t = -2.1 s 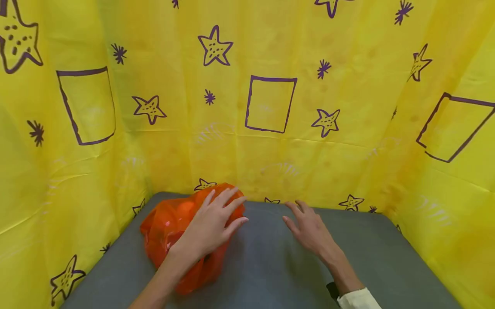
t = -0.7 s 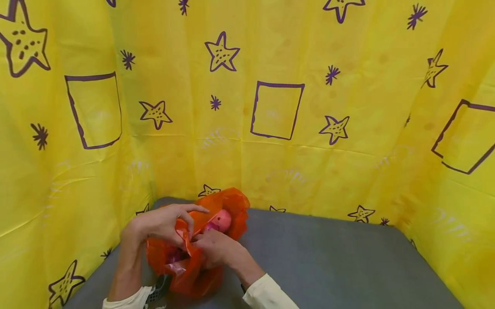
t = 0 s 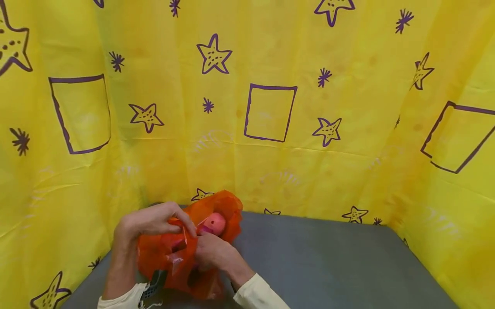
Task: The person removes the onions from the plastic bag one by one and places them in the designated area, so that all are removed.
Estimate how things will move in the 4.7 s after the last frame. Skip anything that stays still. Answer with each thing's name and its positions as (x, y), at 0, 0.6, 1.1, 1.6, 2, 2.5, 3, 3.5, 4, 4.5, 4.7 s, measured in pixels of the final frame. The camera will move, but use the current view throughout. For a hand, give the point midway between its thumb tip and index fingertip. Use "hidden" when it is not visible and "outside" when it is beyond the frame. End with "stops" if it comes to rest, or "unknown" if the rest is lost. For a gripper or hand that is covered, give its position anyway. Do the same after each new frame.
purple onion: hidden (201, 250) (239, 210) (290, 205) (293, 227) (294, 231) (295, 235) stops
left hand: (184, 236) (180, 241) (180, 240) (176, 238) (177, 240) (176, 242) (175, 247) (176, 248) (179, 247) stops
right hand: (189, 266) (194, 255) (235, 213) (286, 205) (292, 229) (298, 231) (285, 224) (259, 217) (216, 226) (201, 250) (197, 249)

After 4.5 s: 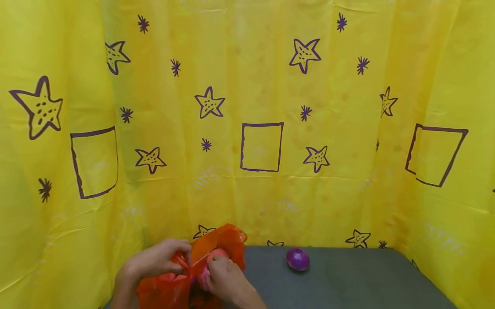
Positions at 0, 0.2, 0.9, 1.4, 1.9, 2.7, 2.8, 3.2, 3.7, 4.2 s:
purple onion: (204, 279) (204, 279) (201, 292) (202, 288) (205, 279) (297, 226) (305, 226) (322, 241) (317, 254) (317, 257)
right hand: (203, 280) (198, 281) (195, 288) (199, 293) (199, 285) (292, 228) (301, 228) (321, 244) (316, 257) (318, 254)

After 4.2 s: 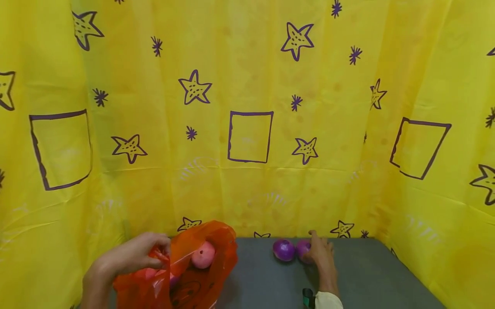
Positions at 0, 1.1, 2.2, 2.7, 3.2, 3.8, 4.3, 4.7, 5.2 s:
purple and white onion: hidden hidden hidden hidden (194, 273) (266, 212) (328, 222) (335, 244) (328, 250)
left hand: (163, 268) (154, 275) (145, 289) (147, 286) (146, 286) (148, 285) stops
right hand: (305, 246) (212, 273) outside (144, 306) (185, 282) (265, 214) (324, 220) (336, 246) (331, 253)

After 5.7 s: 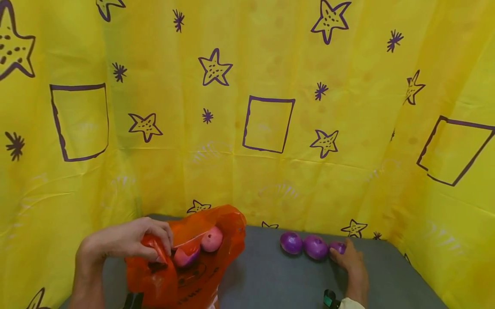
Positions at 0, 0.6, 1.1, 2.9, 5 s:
purple onion: (186, 253) (186, 253) (186, 253) (205, 258) (372, 249)
right hand: (340, 247) (309, 217) (226, 240) (201, 266) (372, 252)

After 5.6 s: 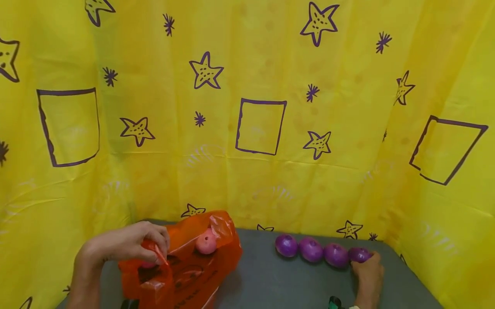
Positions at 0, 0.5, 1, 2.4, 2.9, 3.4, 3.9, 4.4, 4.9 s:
purple onion: hidden hidden hidden hidden hidden hidden (201, 262) (231, 245) (283, 229)
left hand: (156, 265) (152, 263) (153, 257) stops
right hand: (365, 263) (362, 252) (322, 214) unknown

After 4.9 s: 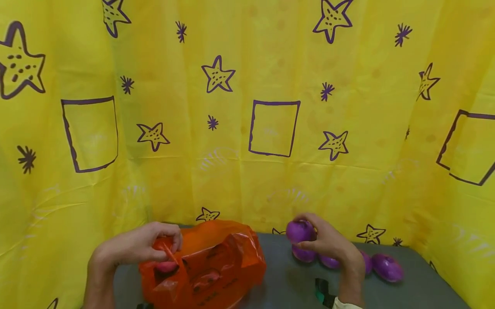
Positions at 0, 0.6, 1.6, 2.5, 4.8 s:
purple onion: (300, 233) (313, 270) (308, 277) stops
right hand: (291, 236) (314, 272) (309, 272) (294, 255) unknown

